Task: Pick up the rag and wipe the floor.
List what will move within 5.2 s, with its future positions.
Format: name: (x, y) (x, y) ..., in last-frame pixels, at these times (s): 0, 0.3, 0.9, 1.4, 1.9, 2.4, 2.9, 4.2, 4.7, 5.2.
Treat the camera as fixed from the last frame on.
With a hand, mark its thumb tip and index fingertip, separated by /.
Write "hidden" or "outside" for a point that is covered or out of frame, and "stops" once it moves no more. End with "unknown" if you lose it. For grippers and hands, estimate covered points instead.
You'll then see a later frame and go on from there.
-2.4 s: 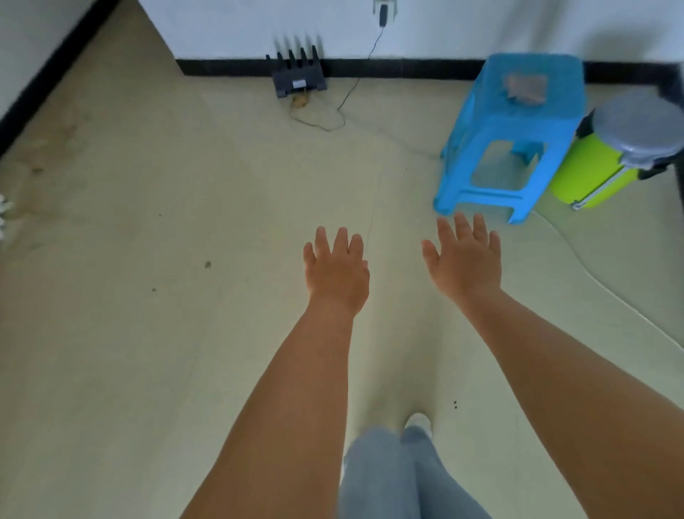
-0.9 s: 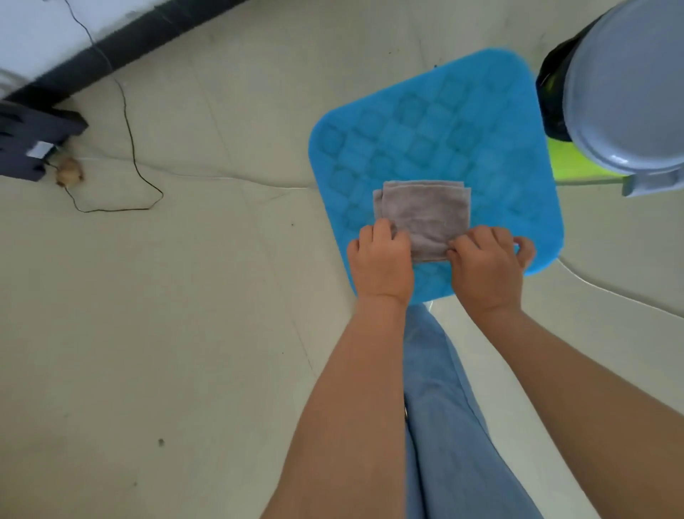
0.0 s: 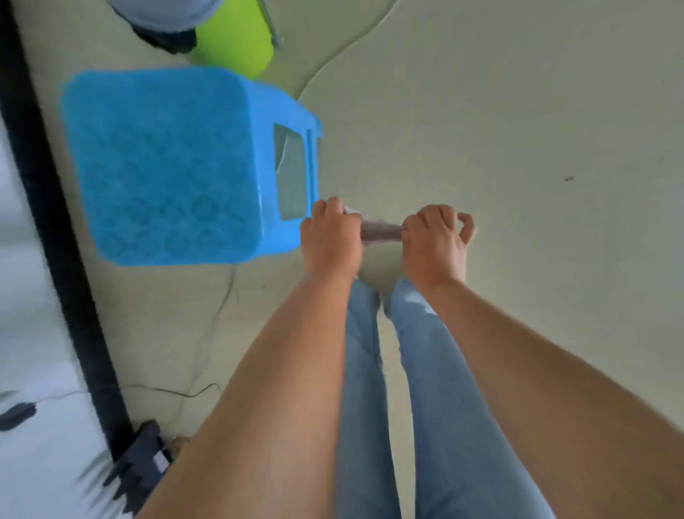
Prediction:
small gray-purple rag: (378, 230) outside outside outside outside hidden hidden outside outside outside
left hand: (349, 220)/(350, 212) (539, 275)/(554, 265) outside outside outside outside outside outside outside outside
right hand: (417, 247)/(411, 239) (614, 301)/(601, 285) outside outside outside outside outside outside outside outside

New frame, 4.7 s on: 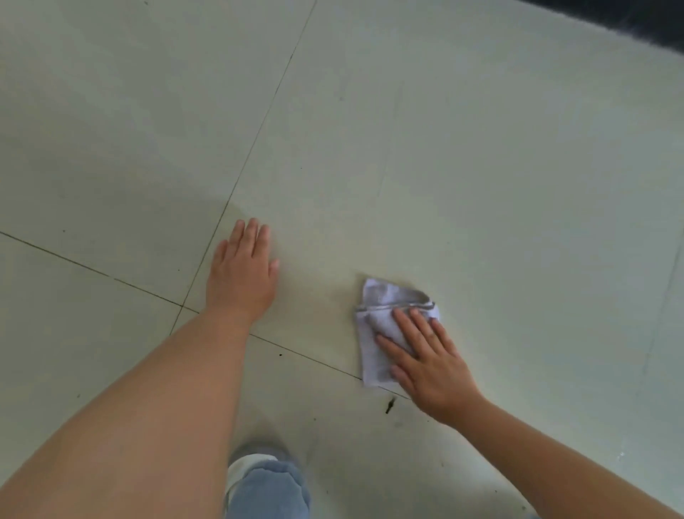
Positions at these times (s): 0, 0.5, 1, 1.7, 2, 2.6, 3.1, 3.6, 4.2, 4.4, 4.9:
small gray-purple rag: (394, 331) (330, 226) (553, 175) (551, 151) (451, 86) (569, 139) (352, 310) (308, 203) (499, 217) (611, 273) (624, 247)
left hand: (271, 252)/(259, 215) (252, 254)/(239, 251) (275, 219)/(251, 190) (277, 192)/(251, 159) (281, 195)/(251, 159) (282, 197)/(253, 161) (248, 244)/(238, 215) (155, 303)/(147, 274) (280, 226)/(273, 192) (374, 211)/(372, 173) (545, 144)/(541, 90)
right hand: (393, 351)/(376, 319) (313, 250)/(315, 236) (520, 164)/(536, 163) (520, 148)/(537, 139) (428, 92)/(438, 76) (534, 137)/(551, 127) (361, 330)/(355, 322) (287, 224)/(293, 193) (478, 231)/(480, 218) (580, 276)/(595, 262) (604, 251)/(599, 233)

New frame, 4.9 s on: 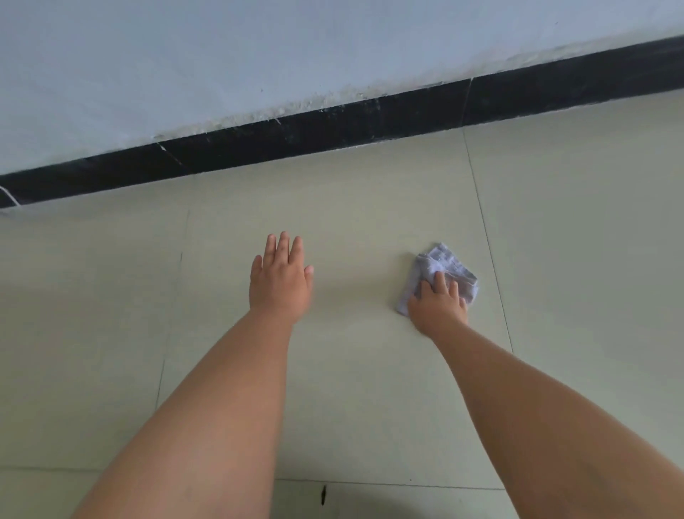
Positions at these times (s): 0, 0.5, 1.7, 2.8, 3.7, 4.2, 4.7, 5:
small gray-purple rag: (437, 280) (399, 222) (221, 227) (309, 270) (573, 444) (421, 374) (378, 306) (438, 376)
left hand: (306, 261)/(293, 229) (230, 295)/(211, 270) (193, 261)/(194, 261) (191, 254)/(187, 234) (331, 306)/(341, 274) (320, 319)/(322, 296) (317, 318)/(318, 301) (332, 294)/(336, 276)
right hand: (418, 292)/(423, 275) (374, 236)/(391, 218) (212, 240)/(215, 223) (282, 285)/(320, 270) (547, 421)/(581, 425) (398, 383)/(417, 368) (363, 318)/(376, 296) (420, 402)/(441, 374)

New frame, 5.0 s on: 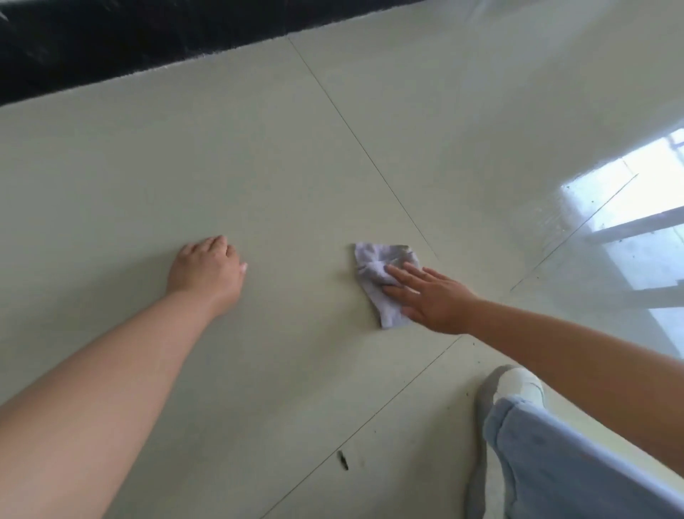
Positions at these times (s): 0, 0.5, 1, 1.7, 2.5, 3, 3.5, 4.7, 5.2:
small gray-purple rag: (387, 280) (402, 134) (436, 140) (356, 140) (417, 197) (316, 271) (437, 153) (504, 228) (546, 165)
left hand: (241, 256)/(229, 237) (273, 251)/(243, 221) (277, 209)/(248, 191) (295, 218)/(258, 186) (274, 233)/(256, 234) (250, 280)/(239, 307) (373, 198)/(349, 169) (407, 210)/(381, 173) (434, 164)/(409, 142)
right hand: (392, 307)/(381, 282) (387, 142)/(394, 129) (427, 150)/(428, 137) (373, 147)/(350, 151) (419, 219)/(409, 205) (335, 299)/(314, 292) (432, 172)/(427, 156) (513, 248)/(494, 228) (542, 180)/(537, 166)

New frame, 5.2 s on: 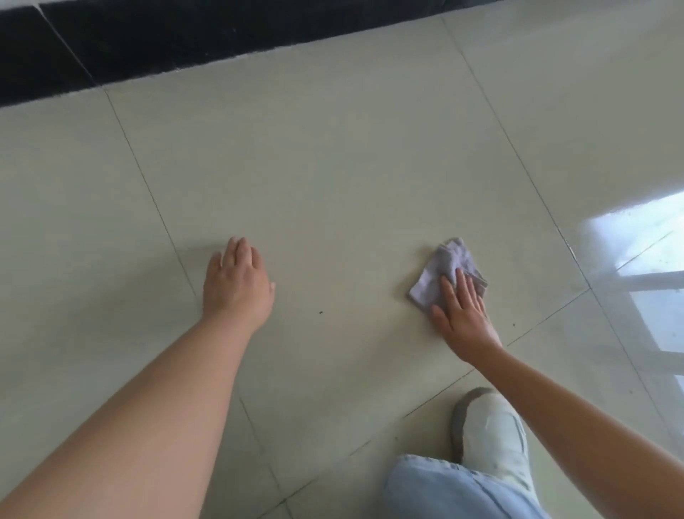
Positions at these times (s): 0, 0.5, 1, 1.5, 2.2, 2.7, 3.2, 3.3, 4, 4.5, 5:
small gray-purple rag: (448, 278) (314, 215) (480, 179) (398, 215) (313, 162) (280, 115) (419, 154) (408, 121) (371, 241) (340, 340) (551, 192)
left hand: (270, 274)/(246, 239) (242, 273)/(221, 260) (294, 243)/(254, 211) (297, 240)/(252, 209) (299, 298)/(254, 256) (278, 227)/(245, 204) (213, 297)/(163, 275) (219, 287)/(161, 262) (215, 286)/(161, 265) (263, 300)/(238, 278) (404, 229)/(375, 192)
right hand: (431, 303)/(444, 271) (308, 241)/(299, 216) (467, 187)/(475, 172) (398, 231)/(388, 228) (315, 182)/(298, 166) (277, 127)/(268, 110) (405, 164)/(410, 158) (391, 129)/(399, 114) (374, 259)/(365, 253) (359, 378)/(337, 366) (538, 200)/(541, 189)

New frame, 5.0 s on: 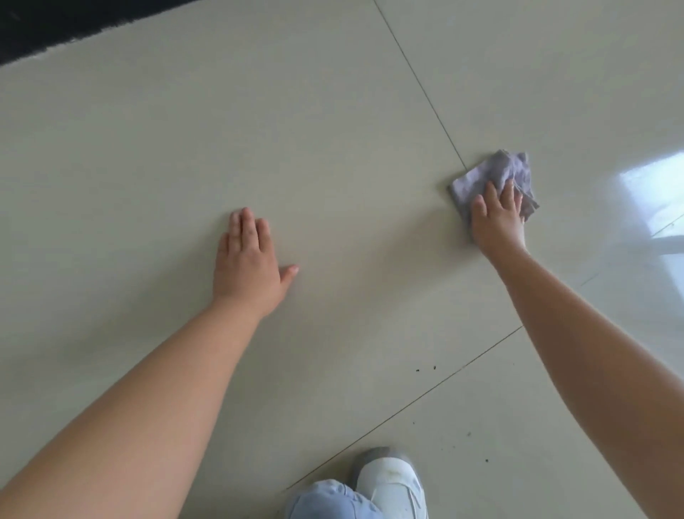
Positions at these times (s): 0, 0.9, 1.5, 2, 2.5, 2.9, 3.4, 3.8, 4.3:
small gray-purple rag: (495, 189) (448, 208) (445, 219) (563, 90) (605, 103) (487, 150) (439, 15) (597, 18) (417, 5)
left hand: (291, 258)/(255, 212) (318, 242)/(282, 181) (334, 197)/(295, 187) (409, 177)/(372, 136) (420, 139)/(384, 118) (390, 135)/(352, 107) (392, 133)/(352, 104) (406, 100)/(359, 69) (405, 106)/(357, 71)
right hand: (476, 202)/(486, 183) (428, 230)/(437, 198) (429, 258)/(428, 218) (541, 98)/(535, 86) (581, 115)/(579, 98) (494, 169)/(470, 180) (430, 37)/(417, 18) (574, 24)/(571, 21) (413, 27)/(393, 18)

